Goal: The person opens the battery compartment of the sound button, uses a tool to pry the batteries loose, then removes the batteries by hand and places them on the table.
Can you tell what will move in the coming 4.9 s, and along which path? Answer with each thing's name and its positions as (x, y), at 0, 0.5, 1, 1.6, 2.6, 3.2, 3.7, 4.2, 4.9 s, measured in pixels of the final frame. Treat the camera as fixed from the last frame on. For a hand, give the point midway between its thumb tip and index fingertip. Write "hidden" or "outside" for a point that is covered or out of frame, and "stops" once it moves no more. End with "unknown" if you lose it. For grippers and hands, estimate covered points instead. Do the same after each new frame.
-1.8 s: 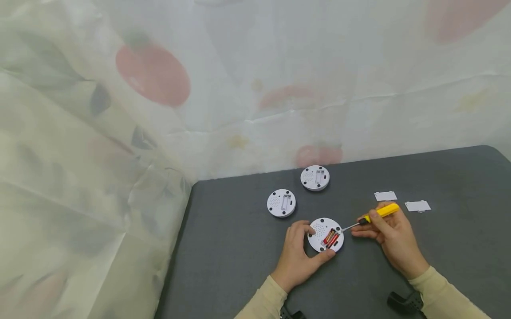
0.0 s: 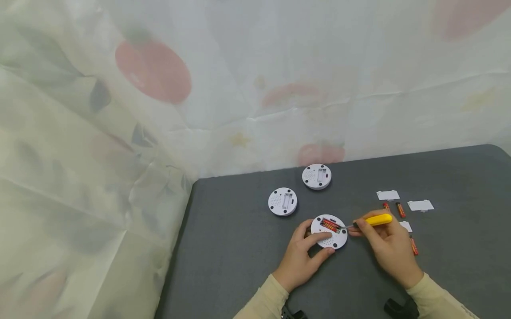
yellow-handled screwdriver: (369, 222) (373, 220) (376, 220) (384, 218) (464, 181) (470, 199) (470, 198) (473, 202) (477, 209)
red AAA battery: (331, 223) (331, 224) (331, 224) (331, 223) (336, 227) (337, 228) stops
left hand: (329, 245) (330, 245) (329, 244) (328, 242) (318, 238) (324, 239) (326, 241) stops
right hand: (357, 223) (359, 219) (361, 219) (370, 215) (464, 183) (472, 202) (472, 197) (432, 185) (341, 238)

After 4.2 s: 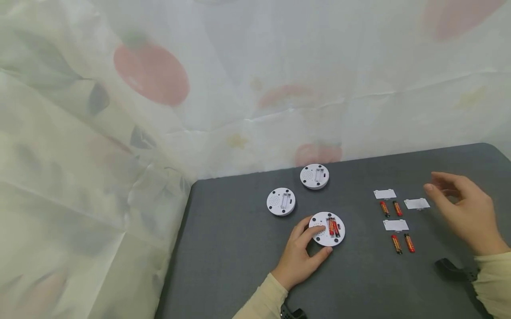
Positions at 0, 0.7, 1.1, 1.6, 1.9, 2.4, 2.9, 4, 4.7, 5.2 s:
red AAA battery: (335, 227) (338, 229) (337, 231) (337, 231) (338, 232) (339, 233) (356, 230) (418, 214) stops
right hand: (427, 183) (339, 236) (331, 236) (330, 236) (331, 242) (334, 247) (353, 240) (412, 225) (411, 226) (404, 220)

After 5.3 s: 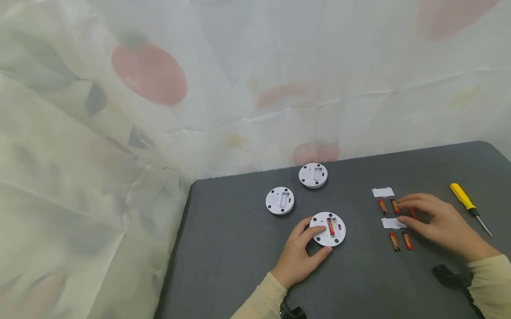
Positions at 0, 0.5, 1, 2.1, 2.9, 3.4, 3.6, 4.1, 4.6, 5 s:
red AAA battery: (331, 227) (331, 226) (330, 227) (330, 222) (331, 223) (333, 220) (337, 216) (367, 208) (406, 207) (427, 212)
right hand: (396, 218) (353, 221) (327, 230) (323, 230) (326, 226) (328, 225) (333, 222) (362, 210) (400, 211) (423, 214)

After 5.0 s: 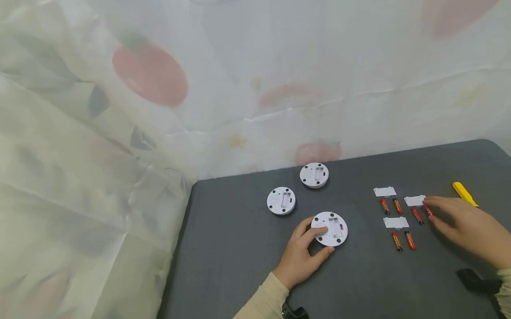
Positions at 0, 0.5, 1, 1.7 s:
right hand: (425, 214) (430, 216) (424, 216) (372, 222)

